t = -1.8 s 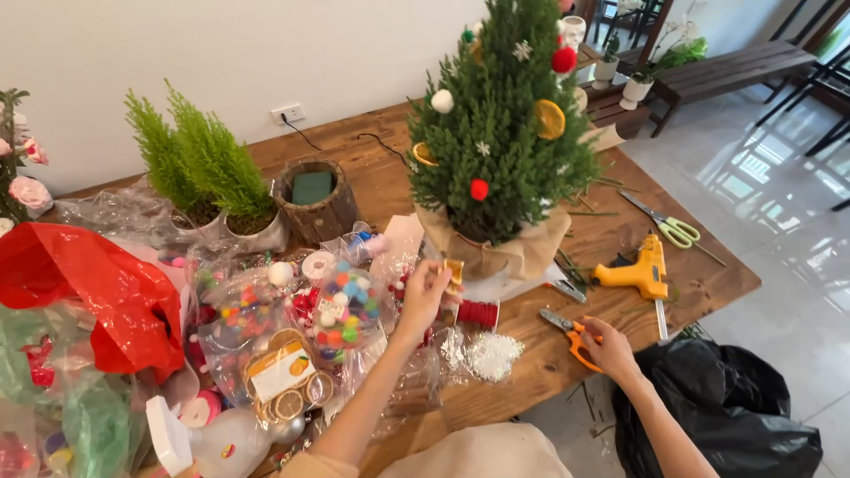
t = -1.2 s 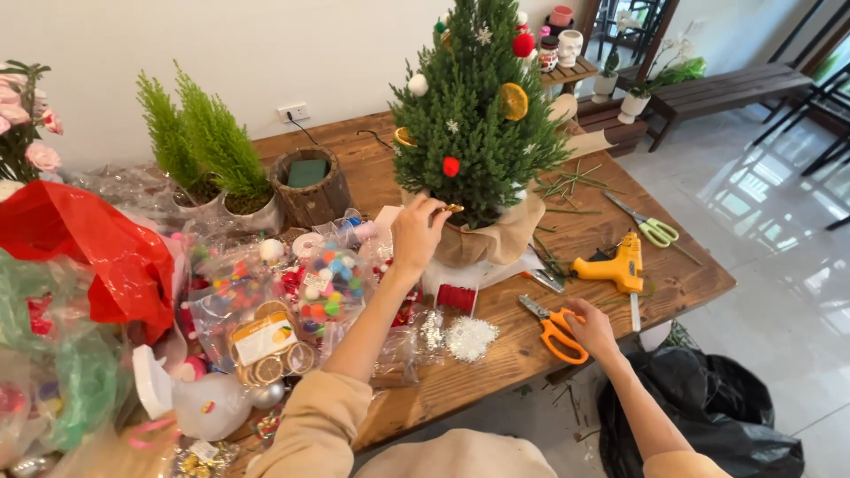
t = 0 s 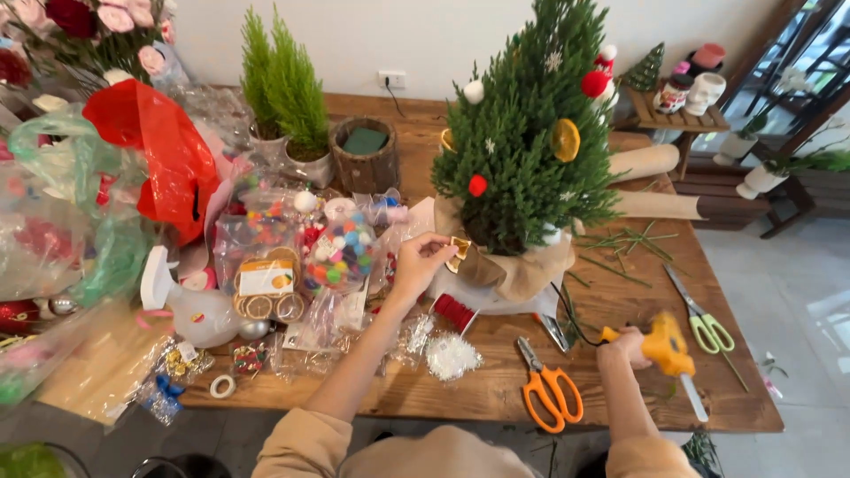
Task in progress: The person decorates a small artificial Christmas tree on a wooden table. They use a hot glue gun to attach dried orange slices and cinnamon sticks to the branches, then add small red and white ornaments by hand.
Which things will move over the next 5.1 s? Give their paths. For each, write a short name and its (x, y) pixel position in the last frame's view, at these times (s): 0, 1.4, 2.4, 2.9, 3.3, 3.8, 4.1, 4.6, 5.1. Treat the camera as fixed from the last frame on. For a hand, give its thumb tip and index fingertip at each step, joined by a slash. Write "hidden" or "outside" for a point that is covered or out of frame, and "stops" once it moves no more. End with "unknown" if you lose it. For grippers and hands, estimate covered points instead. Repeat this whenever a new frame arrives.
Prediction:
yellow hot glue gun: (663, 348) (557, 316) (558, 317) (612, 326) (607, 325) (611, 326) stops
small dried orange wedge: (457, 252) (469, 270) (464, 234) hidden hidden hidden hidden hidden hidden
left hand: (459, 249)/(454, 238) (464, 266)/(465, 268) (458, 238)/(457, 236) (479, 210)/(476, 211) (484, 213)/(481, 213) (482, 214)/(485, 210) (478, 214)/(479, 213) (472, 214)/(474, 212) (469, 213)/(469, 210)
right hand: (623, 331)/(647, 356) (532, 342)/(529, 330) (529, 340)/(529, 332) (587, 355)/(583, 339) (582, 355)/(581, 339) (585, 355)/(584, 340) (586, 353)/(586, 338) stops

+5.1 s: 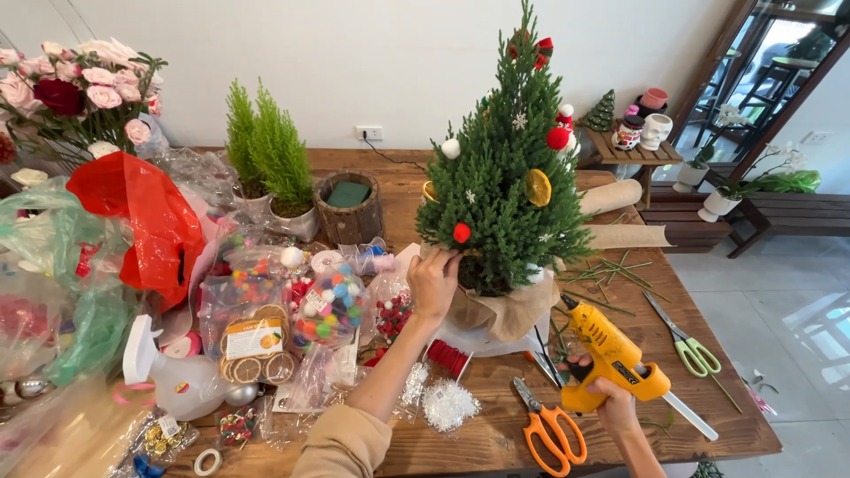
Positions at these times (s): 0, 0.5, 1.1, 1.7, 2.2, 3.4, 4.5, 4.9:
yellow hot glue gun: (610, 352) (595, 347) (542, 340) (545, 345) (544, 344) (612, 387) (557, 392) (557, 392)
dried orange slice piece: hidden (443, 284) (458, 307) (456, 306) (454, 302) (434, 136) (468, 155) (468, 154)
left hand: (459, 255)/(459, 252) (439, 286)/(432, 272) (443, 309)/(457, 313) (441, 311)/(450, 317) (436, 306)/(449, 313) (424, 136)/(427, 128) (473, 146)/(484, 137) (472, 141)/(485, 133)
right hand: (587, 384)/(584, 364) (577, 379)/(571, 361) (513, 363)/(522, 365) (538, 378)/(529, 370) (536, 379)/(530, 371) (597, 373)/(599, 378) (567, 259)/(565, 244) (480, 181)/(473, 164)

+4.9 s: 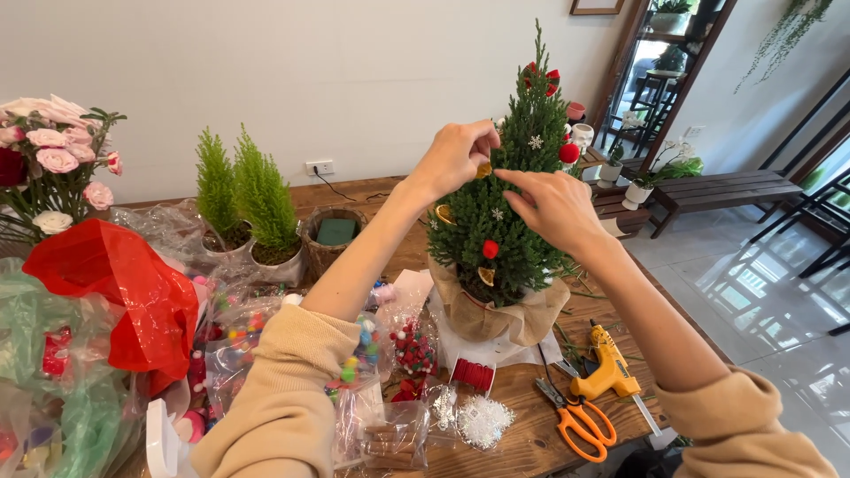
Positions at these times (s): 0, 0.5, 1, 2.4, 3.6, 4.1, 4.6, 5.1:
dried orange slice piece: (483, 170) (491, 181) hidden (480, 187) stops
clear bag of cinnamon sticks: (392, 438) (392, 438) (392, 438) (392, 438) (419, 432) (402, 441) (390, 439) (391, 438)
left hand: (485, 158)/(498, 149) (492, 174)/(503, 163) (499, 186)/(504, 179) (479, 186)/(489, 175) (413, 411)/(412, 406) (341, 433)/(343, 425) (350, 443)/(353, 438) (380, 441)/(383, 437)
right hand: (509, 192)/(498, 178) (509, 193)/(506, 190) (508, 190)/(505, 187) (618, 203)/(608, 193) (589, 375)/(590, 387) (454, 449)/(446, 442) (417, 453)/(416, 444) (419, 446)/(422, 443)

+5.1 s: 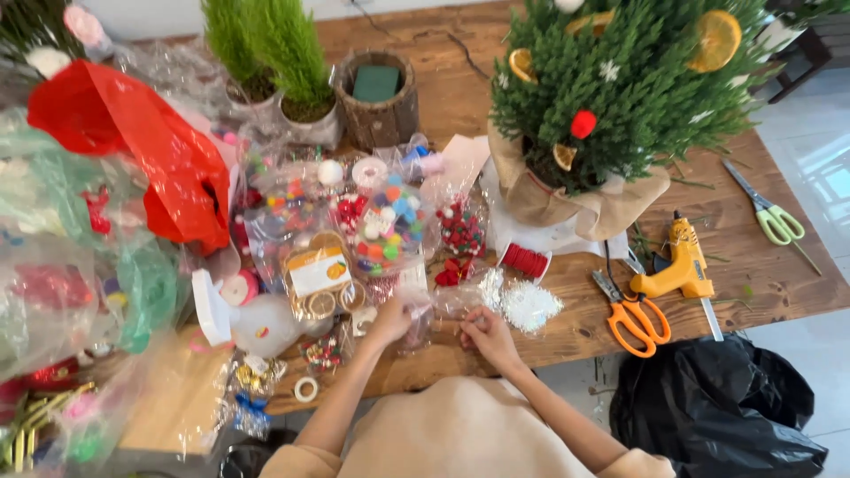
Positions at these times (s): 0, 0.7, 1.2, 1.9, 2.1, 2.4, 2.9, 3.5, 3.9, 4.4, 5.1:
yellow hot glue gun: (681, 264) (681, 264) (681, 264) (680, 262) (680, 256) (682, 254) (751, 231) (812, 197) (781, 199) (741, 206) (737, 210)
cinnamon stick: hidden hidden (491, 140) (665, 25) (671, 17) (665, 9) (668, 13) (642, 24) (690, 63) (659, 148) (663, 137)
clear bag of cinnamon sticks: (436, 316) (434, 311) (456, 307) stops
left hand: (425, 317)/(428, 312) (404, 308)/(413, 308) (473, 151)/(465, 150) (657, 18)/(652, 14) outside/(668, 1) outside (660, 27)/(665, 14) (645, 8)/(639, 3) (673, 46)/(679, 35) (650, 131)/(663, 123) (648, 114)/(663, 107)
right hand: (463, 324)/(466, 322) (457, 321)/(460, 320) (541, 300)/(536, 300) (670, 277)/(670, 291) (655, 262)/(661, 280) (647, 261)/(662, 278) (689, 237)/(722, 238) (734, 211)/(747, 199) (702, 221)/(713, 208) (676, 237)/(676, 227) (673, 244)/(675, 238)

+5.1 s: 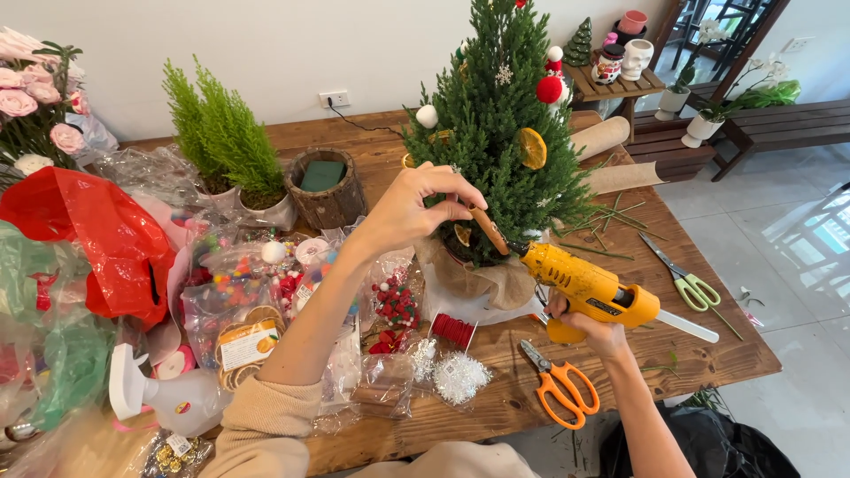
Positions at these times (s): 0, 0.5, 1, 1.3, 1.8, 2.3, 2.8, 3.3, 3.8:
yellow hot glue gun: (584, 287) (613, 293) (637, 306) (633, 303) (662, 311) (615, 336) (606, 348) stops
cinnamon stick: (489, 230) (467, 139) (490, 128) (490, 143) (489, 136) (495, 141) (494, 144) (496, 151) hidden
left hand: (476, 213)/(483, 208) (440, 129)/(447, 118) (484, 115)/(486, 113) (489, 129)/(484, 125) (485, 115)/(477, 116) (496, 128)/(487, 119) (485, 121)/(483, 117) (497, 135)/(492, 121) (497, 137)/(490, 129)
right hand: (558, 318)/(560, 312) (585, 317)/(582, 310) (604, 328)/(604, 317) (600, 329)/(601, 316) (622, 325)/(629, 306) (605, 326)/(600, 328) (615, 327)/(610, 334) (542, 136)/(538, 123) (519, 134)/(513, 128)

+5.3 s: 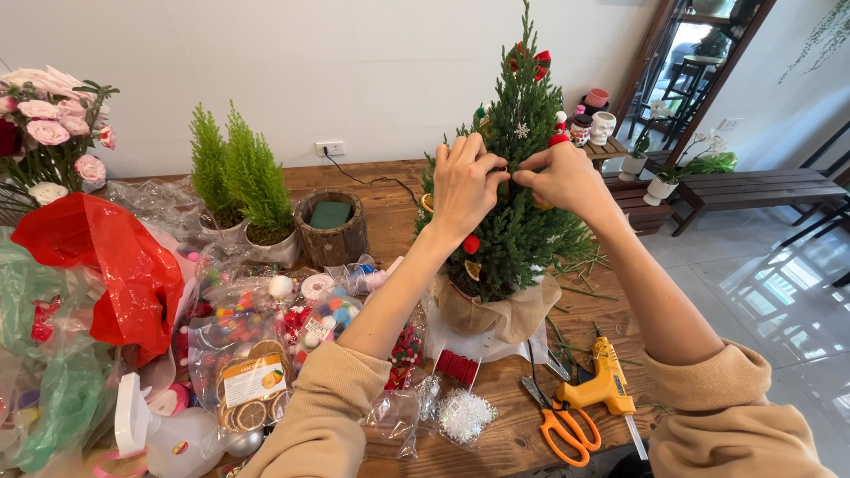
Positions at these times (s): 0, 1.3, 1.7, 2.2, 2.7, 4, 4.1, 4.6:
left hand: (511, 173)/(499, 168) (512, 192)/(518, 182) (518, 190)/(515, 186) (502, 173)/(494, 170) (501, 175)/(498, 172) (506, 168)/(503, 167) stops
right hand: (520, 179)/(516, 173) (530, 211)/(530, 200) (542, 199)/(542, 194) (559, 182)/(563, 178) (524, 172)/(507, 158) (524, 183)/(526, 179) (523, 182)/(525, 178) (519, 193)/(528, 178)

